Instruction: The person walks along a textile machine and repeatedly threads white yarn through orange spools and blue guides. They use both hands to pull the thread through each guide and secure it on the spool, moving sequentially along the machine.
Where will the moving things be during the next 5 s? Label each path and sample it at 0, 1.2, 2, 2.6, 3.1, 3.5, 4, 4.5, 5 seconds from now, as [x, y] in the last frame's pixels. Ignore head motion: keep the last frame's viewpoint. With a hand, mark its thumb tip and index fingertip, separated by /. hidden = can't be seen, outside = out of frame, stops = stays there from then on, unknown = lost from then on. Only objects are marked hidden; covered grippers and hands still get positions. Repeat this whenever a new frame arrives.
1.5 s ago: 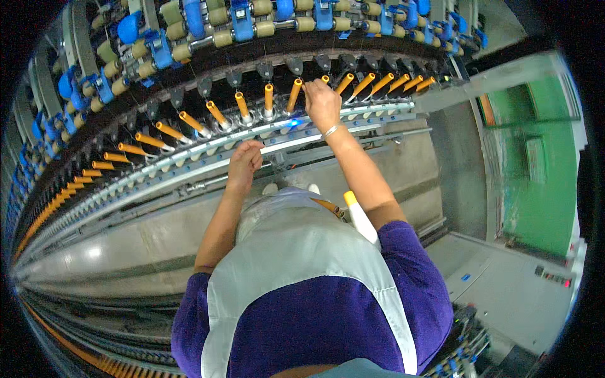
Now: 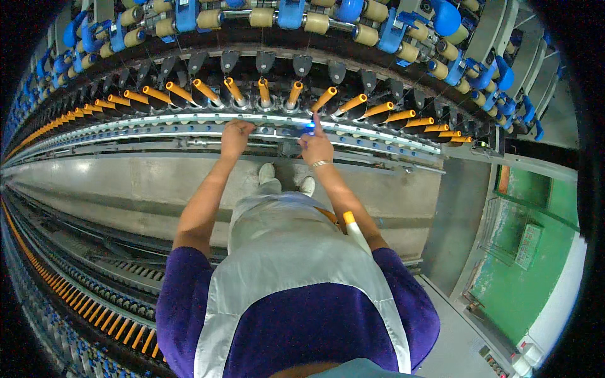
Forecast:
left hand: [254, 128]/[254, 126] [311, 122]/[305, 106] [317, 130]/[326, 126] [348, 102]/[360, 94] [350, 83]/[349, 64] [400, 195]/[399, 196] [407, 315]/[399, 314] [392, 343]/[386, 341] [373, 343]/[369, 342]
right hand: [308, 141]/[309, 141] [361, 142]/[358, 137] [327, 137]/[320, 132] [438, 26]/[425, 4] outside [434, 155]/[434, 163] [376, 322]/[372, 319] [350, 368]/[345, 367] [348, 313]/[339, 326]

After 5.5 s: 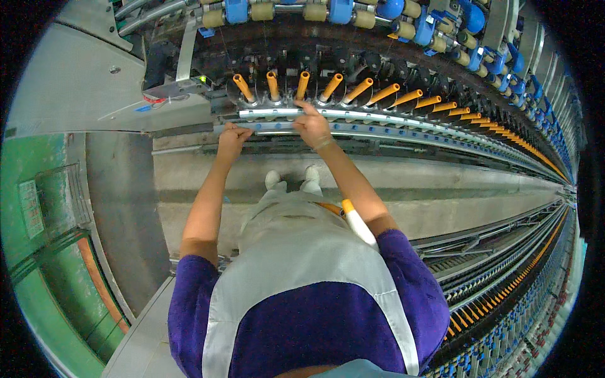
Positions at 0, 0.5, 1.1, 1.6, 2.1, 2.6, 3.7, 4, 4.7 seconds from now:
white yarn bobbin with orange tip: [357, 223] [357, 223] [357, 223] [357, 223] [357, 223] [357, 223] [378, 212] [305, 205] [196, 196]
left hand: [253, 134]/[251, 131] [244, 113]/[248, 115] [301, 84]/[303, 84] [306, 115]/[294, 97] [315, 110]/[321, 106] [290, 151]/[301, 152] [379, 191]/[372, 207] [273, 193]/[281, 184] [182, 204]/[180, 199]
right hand: [297, 125]/[298, 124] [307, 106]/[315, 110] [335, 125]/[333, 121] [339, 144]/[337, 141] [356, 93]/[351, 101] [325, 83]/[322, 81] [431, 40]/[416, 38] [332, 164]/[331, 154] [368, 208]/[373, 205]

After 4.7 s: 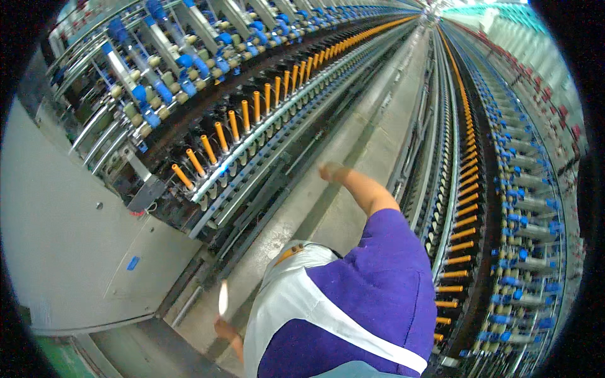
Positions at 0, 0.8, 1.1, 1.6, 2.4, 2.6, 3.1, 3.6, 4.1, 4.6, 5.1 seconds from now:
white yarn bobbin with orange tip: [223, 299] [406, 170] [410, 131] [402, 30] stops
orange spool tube: hidden hidden hidden [349, 45] [349, 45] [349, 45] [349, 39] [367, 42] stops
left hand: [219, 314]/[214, 313] [411, 157]/[403, 168] [416, 125]/[407, 131] [392, 65]/[393, 70] [361, 73]/[363, 76] [358, 75]/[353, 78] [347, 38]/[345, 39] [356, 33]/[353, 34] [350, 33]/[350, 30] stops
right hand: [321, 176]/[322, 174] [353, 151]/[352, 159] [377, 129]/[377, 136] [371, 71]/[371, 72] [353, 78]/[352, 78] [341, 84]/[339, 83] [351, 72]/[348, 72] [342, 63]/[338, 62] [361, 77]/[361, 77] [343, 64]/[343, 65] [344, 64]/[345, 64]

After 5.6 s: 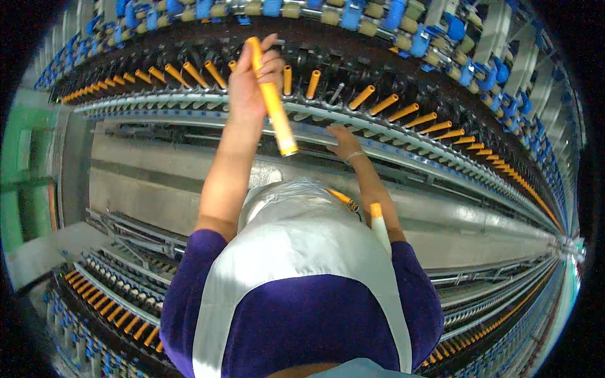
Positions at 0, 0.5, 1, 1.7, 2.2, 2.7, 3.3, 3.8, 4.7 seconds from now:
orange spool tube: [272, 97] [326, 91] [341, 101] [361, 110] [369, 110] [362, 104] [351, 100] [360, 98] [371, 118]
left hand: [240, 44]/[269, 38] [312, 30]/[337, 30] [356, 54]/[359, 48] [375, 73]/[378, 75] [378, 76]/[379, 65] [374, 83]/[367, 62] [357, 72]/[368, 77] [368, 74]/[364, 60] [385, 84]/[388, 82]
right hand: [331, 141]/[335, 137] [338, 138]/[337, 145] [351, 139]/[352, 148] [365, 164]/[367, 156] [399, 136]/[390, 140] [424, 125]/[415, 134] [374, 127]/[368, 133] [387, 125]/[385, 134] [389, 151]/[386, 153]

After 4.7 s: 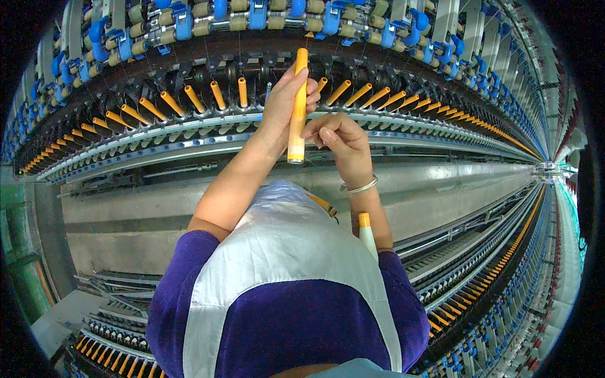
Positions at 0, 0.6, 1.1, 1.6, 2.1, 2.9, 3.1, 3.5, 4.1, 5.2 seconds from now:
orange spool tube: [299, 106] [297, 110] [275, 136] [278, 125] [267, 124] [133, 164] [200, 118] [273, 53] [268, 92] [268, 92]
left hand: [304, 70]/[308, 67] [304, 81]/[308, 69] [285, 153]/[289, 144] [293, 134]/[285, 135] [273, 138]/[262, 136] [133, 154]/[136, 156] [205, 127]/[207, 122] [280, 61]/[272, 43] [264, 137]/[265, 137] [282, 55]/[284, 54]
right hand: [322, 130]/[321, 134] [316, 122]/[319, 125] [315, 132]/[312, 134] [312, 141]/[313, 138] [281, 132]/[285, 133] [276, 111]/[274, 110] [328, 103]/[328, 105] [310, 148]/[309, 147] [393, 14]/[367, 12] outside

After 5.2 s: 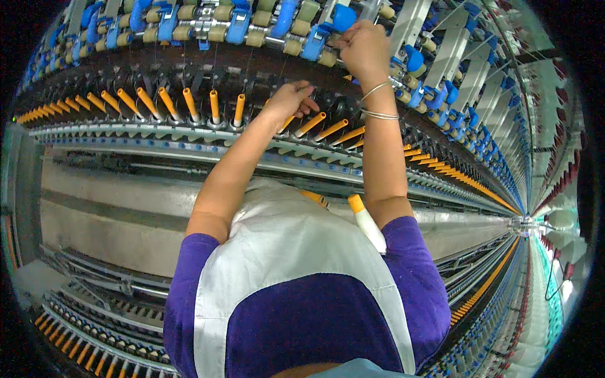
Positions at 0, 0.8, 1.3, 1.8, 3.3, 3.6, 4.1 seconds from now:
white yarn bobbin with orange tip: [367, 224] [161, 234] [28, 107] stops
left hand: [313, 90]/[313, 87] [165, 241]/[183, 223] [45, 219]/[46, 217] [22, 243]/[23, 241] unknown
right hand: [342, 38]/[347, 37] [148, 159]/[152, 156] [90, 207]/[91, 205] [13, 215]/[17, 220] unknown

